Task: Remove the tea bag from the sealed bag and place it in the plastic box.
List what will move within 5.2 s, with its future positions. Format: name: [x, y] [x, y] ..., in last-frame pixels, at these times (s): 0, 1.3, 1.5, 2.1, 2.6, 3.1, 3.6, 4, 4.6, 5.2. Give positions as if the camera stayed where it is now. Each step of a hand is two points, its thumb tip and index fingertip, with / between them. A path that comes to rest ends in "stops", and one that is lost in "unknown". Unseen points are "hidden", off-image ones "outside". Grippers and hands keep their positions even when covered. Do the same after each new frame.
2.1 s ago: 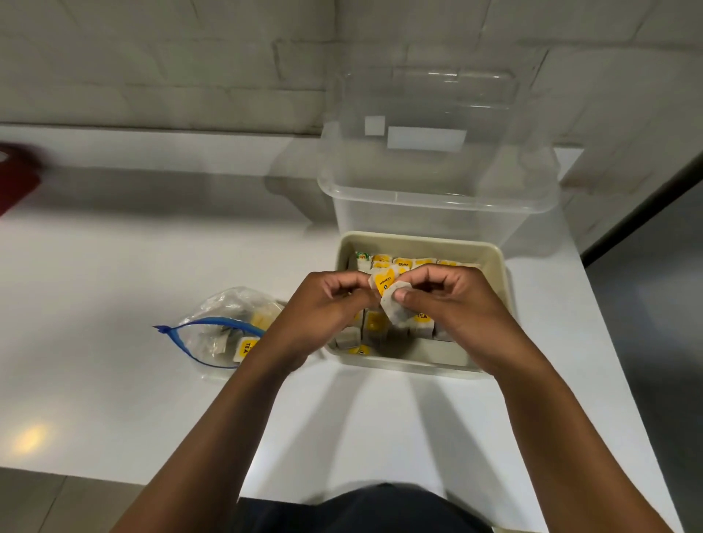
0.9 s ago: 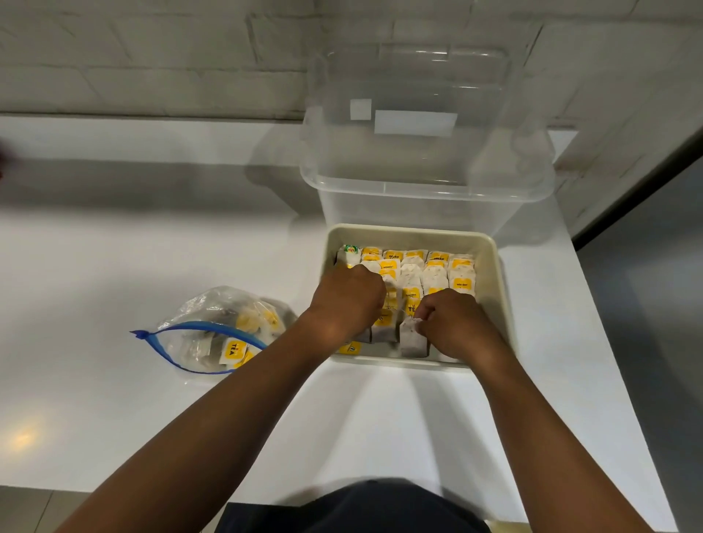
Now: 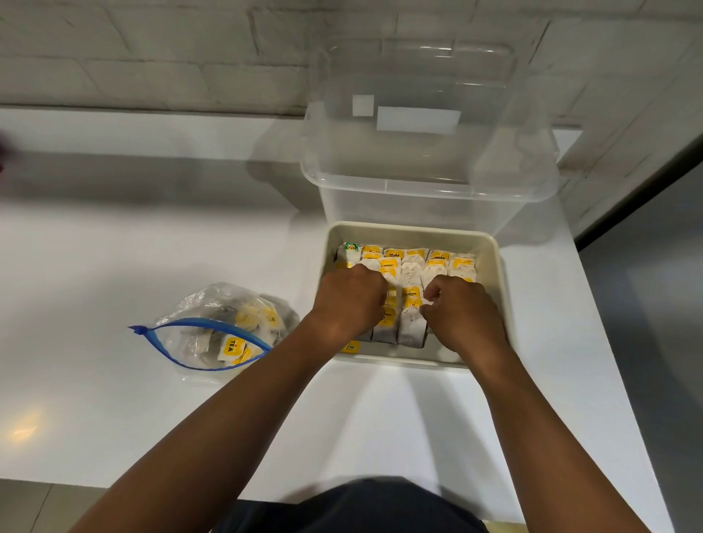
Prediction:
clear zip bag with blue seal: [214, 329] [218, 328] [238, 338] [252, 354] [245, 379] [242, 369] stops
tea bag with yellow tag: [386, 323] [368, 344] stops
tea bag with yellow tag: hidden hidden hidden [244, 365] [208, 368] [200, 365] [193, 349] [168, 354] [202, 394] [209, 392]
tea bag with yellow tag: hidden hidden hidden hidden [247, 358] [251, 344] [245, 340] [222, 345] [234, 362] [228, 364]
left hand: [378, 299]/[377, 296] [195, 363]/[223, 336] [222, 368]/[240, 342] [249, 360]/[249, 364] [200, 346]/[214, 355] [207, 358]/[200, 356] [207, 356]/[206, 344] [185, 350]/[187, 353] [214, 396]/[206, 402] [218, 386]/[215, 394]
right hand: [426, 301]/[425, 292] [238, 353]/[217, 339] [255, 350]/[244, 337] [274, 349]/[267, 349] [252, 349]/[254, 357] [255, 327]/[244, 326] [246, 328]/[236, 323] [225, 329]/[221, 335] [238, 345]/[218, 335] [244, 358]/[219, 342]

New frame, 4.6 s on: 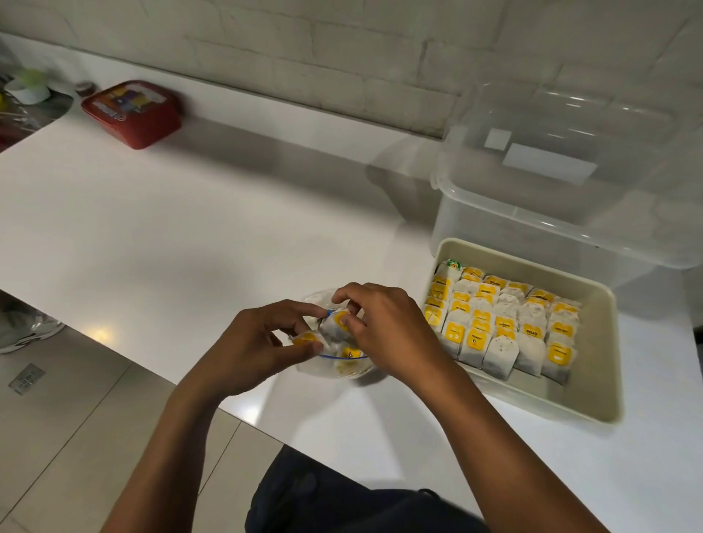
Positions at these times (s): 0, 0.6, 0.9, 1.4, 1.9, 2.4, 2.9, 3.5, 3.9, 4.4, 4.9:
tea bag with yellow tag: [309, 341] [315, 341] [304, 339] [320, 336] [476, 311] [539, 347] [531, 368] [542, 372] [534, 370] [534, 369] [537, 364]
tea bag with yellow tag: [337, 324] [336, 323] [347, 321] [337, 322] [504, 302] [569, 360] [567, 384] [566, 386] [561, 372] [559, 368] [564, 367]
left hand: [317, 346]/[310, 348] [322, 339]/[320, 344] [309, 342]/[309, 339] [325, 338]/[324, 340] [479, 307]/[480, 312] [534, 344]/[533, 342] [534, 363]/[534, 364] [536, 367]/[543, 363] [535, 348]/[537, 344] [534, 338]/[537, 336] [533, 342]/[535, 339]
right hand: [345, 311]/[331, 297] [350, 323]/[334, 302] [343, 326]/[330, 303] [339, 317]/[337, 312] [508, 299]/[510, 300] [571, 353]/[564, 352] [583, 386]/[578, 385] [580, 384]/[575, 384] [571, 367]/[563, 371] [574, 359]/[565, 356] [591, 371]/[576, 343]

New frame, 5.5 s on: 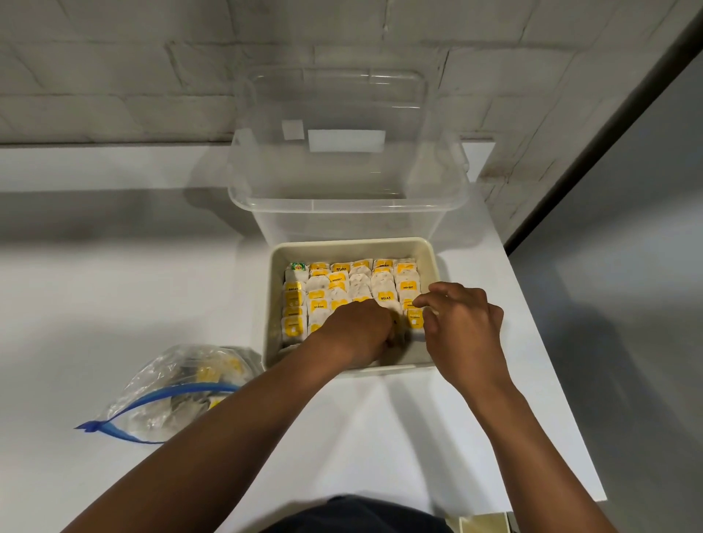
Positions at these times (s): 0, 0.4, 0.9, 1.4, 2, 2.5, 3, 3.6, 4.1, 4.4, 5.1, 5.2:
clear zip bag with blue seal: [181, 390] [181, 390] [181, 390] [181, 390] [181, 390] [181, 390] [171, 412] [167, 415] [157, 389] [141, 398] [178, 393] [181, 389]
left hand: [386, 338]/[387, 334] [347, 332]/[357, 338] [323, 351]/[334, 362] [318, 330]/[334, 337] [227, 343]/[243, 348] [187, 395]/[214, 391] [182, 411]/[196, 381] [145, 418]/[179, 371] [135, 401]/[172, 381] [124, 396]/[140, 388] [144, 394]/[150, 389] [153, 394]/[159, 391]
right hand: [433, 320]/[416, 307] [392, 318]/[372, 325] [370, 347]/[356, 362] [356, 345]/[345, 363] [332, 348]/[311, 363] [302, 337]/[288, 351] [290, 330]/[275, 339] [192, 413]/[162, 389] [186, 391]/[181, 379] [181, 386]/[176, 376] [215, 382]/[205, 370] [211, 376]/[204, 362]

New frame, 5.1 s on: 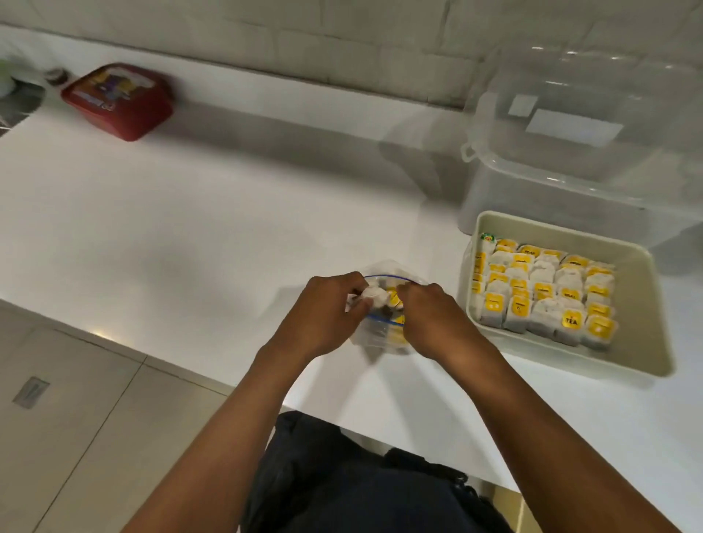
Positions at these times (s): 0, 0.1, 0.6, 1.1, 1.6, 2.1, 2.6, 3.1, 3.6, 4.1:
clear zip bag with blue seal: [387, 309] [385, 306] [386, 293] [381, 294] [395, 293] stops
tea bag with yellow tag: [372, 297] [374, 302] [365, 297] [354, 297] [356, 270] [384, 290] [506, 268] [501, 314] [490, 319] [479, 320]
tea bag with yellow tag: hidden hidden hidden [387, 287] [401, 268] [433, 285] [556, 277] [519, 330] [505, 317] [503, 320]
left hand: [367, 299]/[369, 297] [371, 302]/[371, 302] [358, 294]/[363, 293] [356, 293]/[357, 297] [350, 271]/[355, 274] [408, 265]/[400, 272] [507, 274]/[516, 258] [496, 299]/[509, 299] [501, 276]/[495, 278] [489, 276]/[492, 275]
right hand: [412, 312]/[398, 300] [406, 305]/[396, 293] [396, 289]/[390, 286] [397, 285]/[394, 293] [420, 265]/[412, 257] [462, 276]/[453, 274] [562, 279]/[570, 255] [523, 326]/[525, 328] [522, 308]/[527, 307] [510, 301]/[512, 299]

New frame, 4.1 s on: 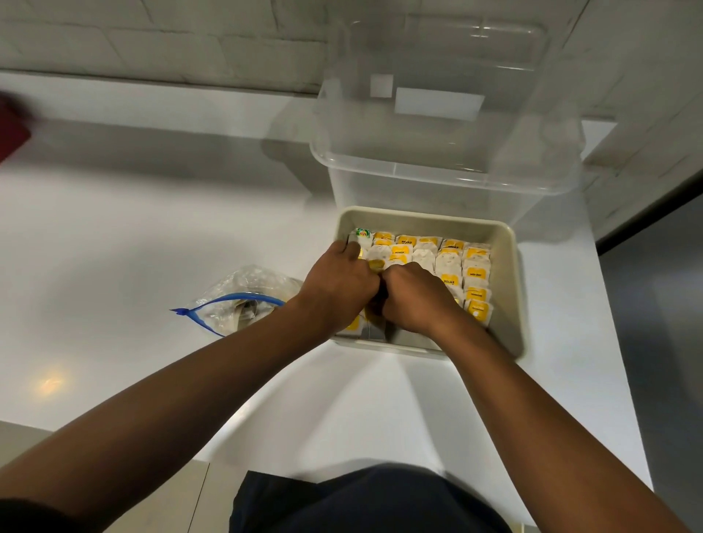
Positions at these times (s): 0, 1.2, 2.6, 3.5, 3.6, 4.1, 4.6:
tea bag with yellow tag: [351, 324] [348, 295] [347, 301] [346, 316] stops
left hand: [354, 277]/[364, 274] [334, 272]/[352, 274] [331, 277]/[347, 278] [345, 312]/[345, 306] [344, 311]/[343, 302] [338, 296]/[346, 285] [338, 296]/[347, 282]
right hand: [380, 300]/[384, 297] [372, 333]/[366, 318] [354, 333]/[353, 328] [348, 322]/[351, 313] [348, 319]/[357, 318] [358, 306]/[362, 304] [362, 302]/[363, 301]

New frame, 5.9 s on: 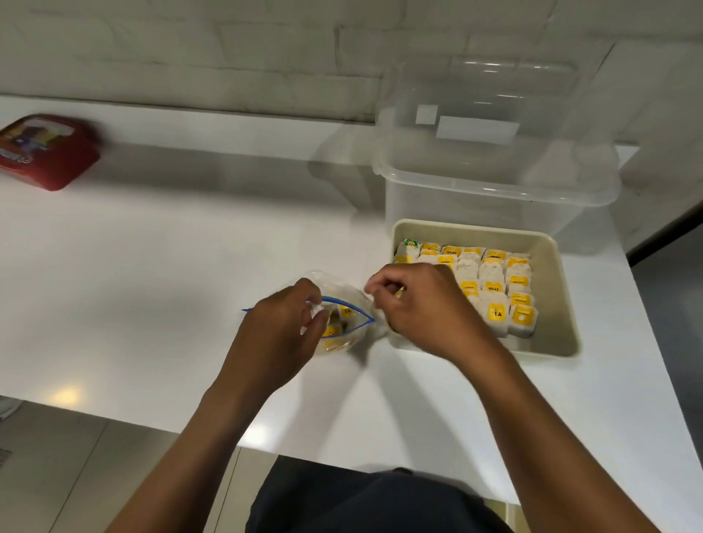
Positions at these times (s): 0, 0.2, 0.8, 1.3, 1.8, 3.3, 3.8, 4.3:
clear zip bag with blue seal: [327, 313] [306, 310] [312, 317] [301, 326] [301, 326] [312, 321] [300, 319] [300, 319]
tea bag with yellow tag: hidden hidden hidden [293, 298] [288, 300] [273, 301] [256, 279] [275, 277]
tea bag with yellow tag: hidden hidden hidden [311, 311] [317, 299] [323, 316] [321, 301] [321, 292]
left hand: [320, 314]/[318, 309] [288, 328]/[301, 326] [299, 327]/[303, 324] [288, 295]/[290, 301] [290, 300]/[297, 297] [279, 304]/[286, 298] [265, 276]/[277, 273] [277, 280]/[281, 279]
right hand: [378, 287]/[369, 295] [317, 322]/[295, 322] [320, 322]/[317, 324] [311, 304]/[307, 300] [326, 284]/[312, 281] [327, 316]/[318, 303] [334, 293]/[319, 292] [337, 276]/[314, 258]

